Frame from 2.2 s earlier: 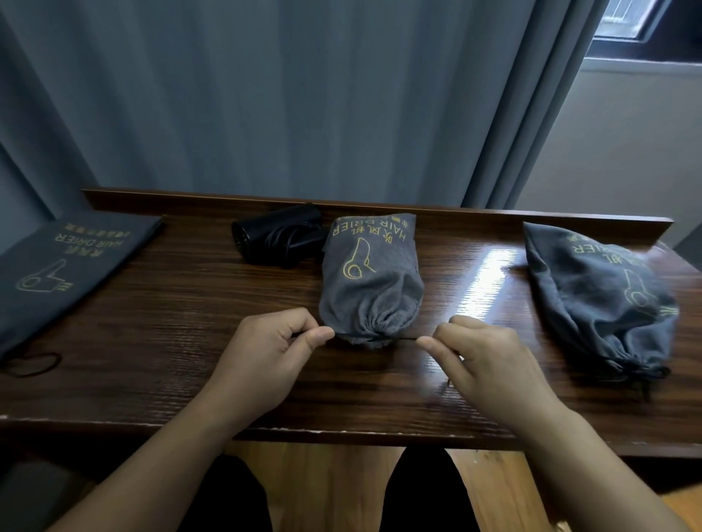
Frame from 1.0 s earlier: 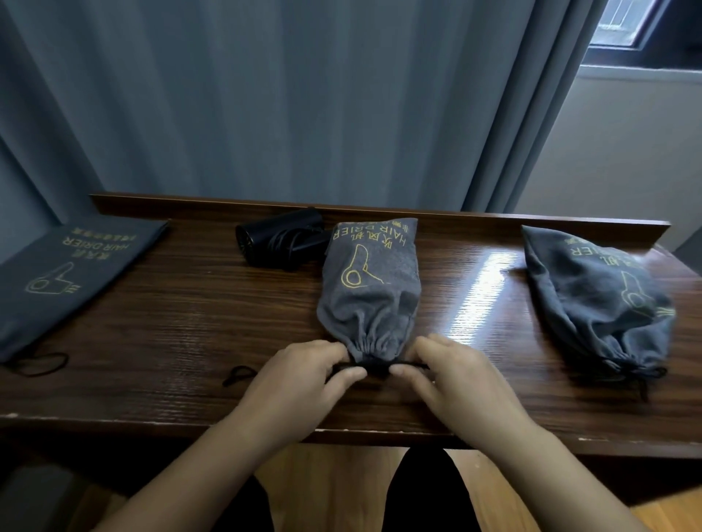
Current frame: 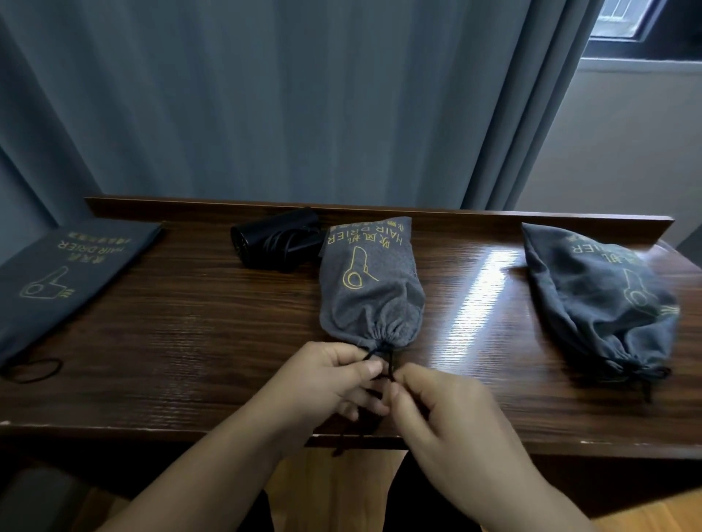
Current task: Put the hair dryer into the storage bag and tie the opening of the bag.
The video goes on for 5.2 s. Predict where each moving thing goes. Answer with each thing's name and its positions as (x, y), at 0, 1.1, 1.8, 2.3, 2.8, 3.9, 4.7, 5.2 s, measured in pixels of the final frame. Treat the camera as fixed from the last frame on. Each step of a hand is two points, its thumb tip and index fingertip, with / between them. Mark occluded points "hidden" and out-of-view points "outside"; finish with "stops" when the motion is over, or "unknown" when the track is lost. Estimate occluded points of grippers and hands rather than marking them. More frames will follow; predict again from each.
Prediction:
left hand: (379, 365)/(390, 378) (364, 359)/(378, 375) (361, 376)/(360, 376) (351, 367)/(356, 364) (358, 374)/(360, 368) (362, 382)/(363, 382) (358, 364)/(357, 363) (319, 342)/(319, 345)
right hand: (391, 392)/(407, 405) (388, 392)/(393, 403) (374, 371)/(371, 391) (377, 368)/(373, 388) (381, 379)/(381, 405) (385, 372)/(383, 375) (372, 387)/(386, 371) (435, 380)/(441, 376)

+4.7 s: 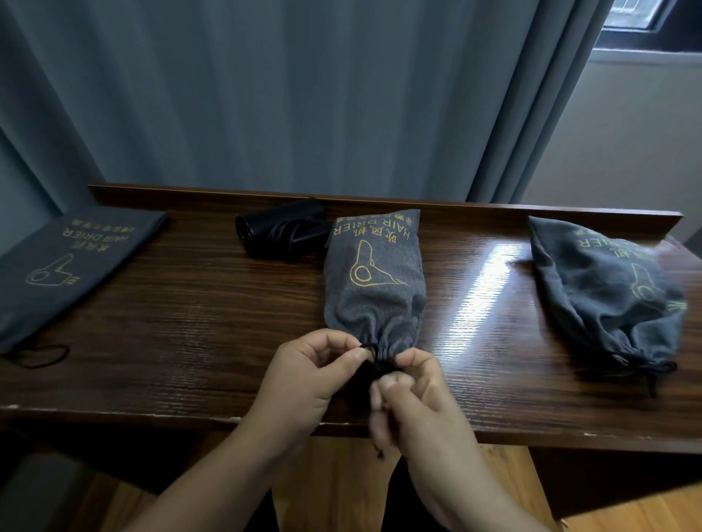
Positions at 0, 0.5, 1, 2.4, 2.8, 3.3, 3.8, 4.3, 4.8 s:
left hand: (363, 353)/(363, 353) (324, 332)/(324, 334) (358, 318)/(365, 320) (373, 340)/(371, 341) (381, 348)/(374, 335) (372, 361)/(380, 351) (374, 366)/(383, 364) (384, 375)/(373, 368) (347, 353)/(338, 357)
right hand: (378, 377)/(392, 361) (441, 370)/(448, 367) (416, 375)/(426, 400) (389, 356)/(392, 361) (375, 363)/(377, 366) (382, 363)/(393, 379) (374, 368)/(381, 370) (377, 354)/(382, 367) (401, 353)/(406, 363)

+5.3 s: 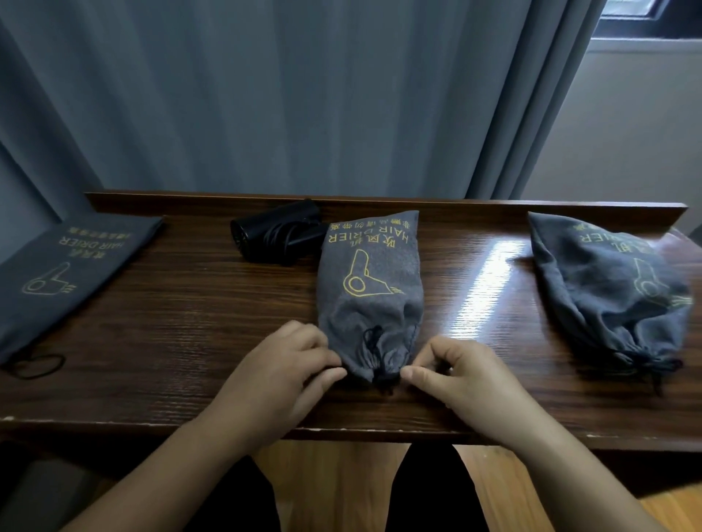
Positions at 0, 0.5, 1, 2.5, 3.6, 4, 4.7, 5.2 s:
gray drawstring hair dryer bag: (370, 290) (402, 270) (501, 265) (507, 269) stops
black folded hair dryer: (278, 233) (278, 233) (278, 233) (350, 281) (342, 291) (345, 293) (359, 295) (359, 295)
gray drawstring hair dryer bag: (60, 275) (60, 275) (60, 275) (60, 275) (134, 280) (188, 290) (136, 273) (123, 268)
left hand: (345, 369)/(337, 366) (393, 324)/(388, 268) (366, 307)/(369, 282) (342, 309)/(339, 247) (246, 304)/(226, 275) (274, 350)/(274, 313) (165, 274)/(173, 267) (190, 309)/(186, 305)
right hand: (399, 373)/(422, 381) (357, 280)/(365, 257) (471, 288)/(478, 262) (352, 318)/(371, 229) (328, 327)/(345, 244) (332, 331)/(347, 247) (228, 344)/(224, 334) (201, 370)/(190, 321)

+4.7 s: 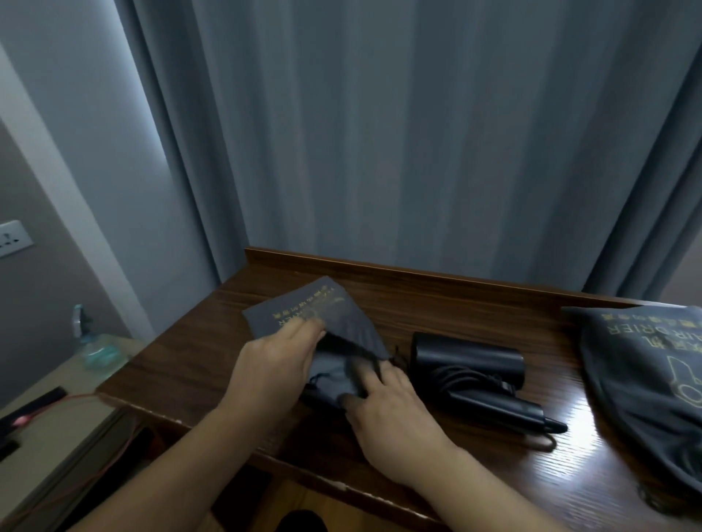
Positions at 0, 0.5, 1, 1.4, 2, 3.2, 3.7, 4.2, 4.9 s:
black folded hair dryer: (474, 382) (474, 382) (474, 382) (474, 382) (474, 382) (465, 377) (439, 383) (396, 366) (389, 392)
gray drawstring hair dryer bag: (318, 335) (299, 325) (302, 327) (303, 327) (306, 331) (320, 331) (318, 331) (325, 330) (346, 332)
left hand: (316, 332)/(319, 326) (318, 362)/(314, 357) (316, 352)/(317, 353) (321, 350)/(321, 351) (329, 360)/(329, 361) (348, 368)/(358, 324) (350, 370)/(357, 321) (359, 367)/(381, 318) (355, 387)/(379, 341)
right hand: (348, 402)/(342, 391) (322, 421)/(316, 373) (309, 399)/(316, 392) (319, 399)/(322, 386) (320, 425)/(326, 433) (490, 441)/(488, 343) (465, 450)/(461, 348) (383, 413)/(428, 325) (387, 439)/(428, 337)

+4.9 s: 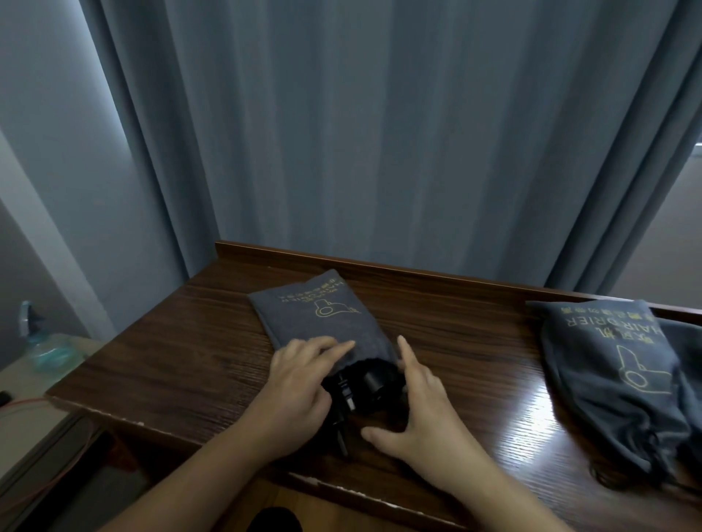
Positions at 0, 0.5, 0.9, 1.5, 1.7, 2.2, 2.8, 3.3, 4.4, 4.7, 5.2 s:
black folded hair dryer: (363, 386) (356, 400) (375, 365) (403, 314) hidden hidden hidden hidden hidden hidden hidden
gray drawstring hair dryer bag: (320, 326) (341, 338) (383, 333) (408, 330) (410, 320) (423, 253) (419, 349) (417, 371) (425, 345) (422, 345) (422, 340)
left hand: (329, 382)/(353, 336) (341, 419)/(349, 353) (351, 395)/(355, 343) (359, 292)/(365, 267) (389, 240)/(385, 248) (366, 174)/(387, 171) (351, 360)/(392, 353) (376, 406)/(405, 370) (356, 397)/(372, 353) (311, 383)/(332, 381) (380, 382)/(391, 349)
right hand: (360, 433)/(402, 331) (380, 395)/(379, 357) (413, 405)/(414, 347) (473, 305)/(460, 288) (492, 261)/(477, 250) (503, 184)/(486, 177) (496, 390)/(463, 372) (461, 431)/(432, 361) (502, 422)/(494, 390) (518, 423)/(523, 432) (468, 411)/(470, 369)

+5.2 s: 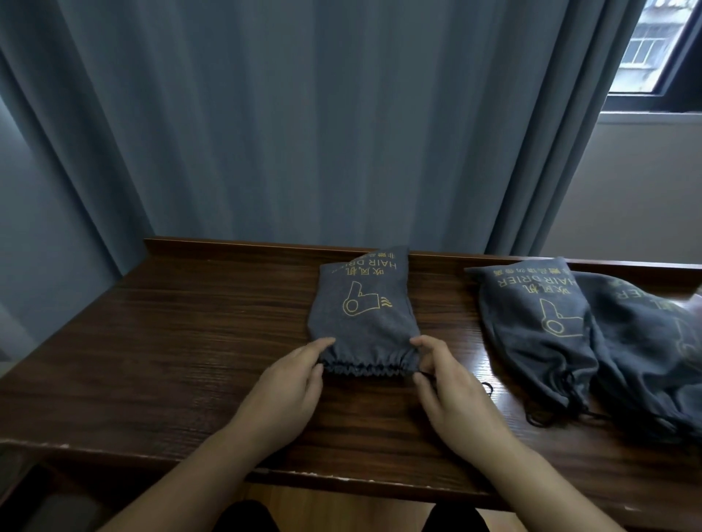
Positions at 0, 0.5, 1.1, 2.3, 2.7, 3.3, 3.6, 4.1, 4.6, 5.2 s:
left hand: (325, 363)/(334, 329) (300, 362)/(294, 376) (343, 363)/(342, 375) (368, 374)/(379, 384) (366, 370)/(376, 380) (355, 382)/(365, 400) (349, 378)/(355, 396) (349, 371)/(359, 387) (355, 366)/(365, 380) (334, 360)/(329, 391)
right hand: (412, 377)/(411, 339) (425, 378)/(444, 387) (381, 369)/(390, 361) (363, 431)/(357, 437) (364, 403)/(384, 332) (375, 367)/(369, 357) (352, 387)/(362, 399) (363, 405)/(364, 365) (367, 402)/(408, 330) (435, 388)/(449, 399)

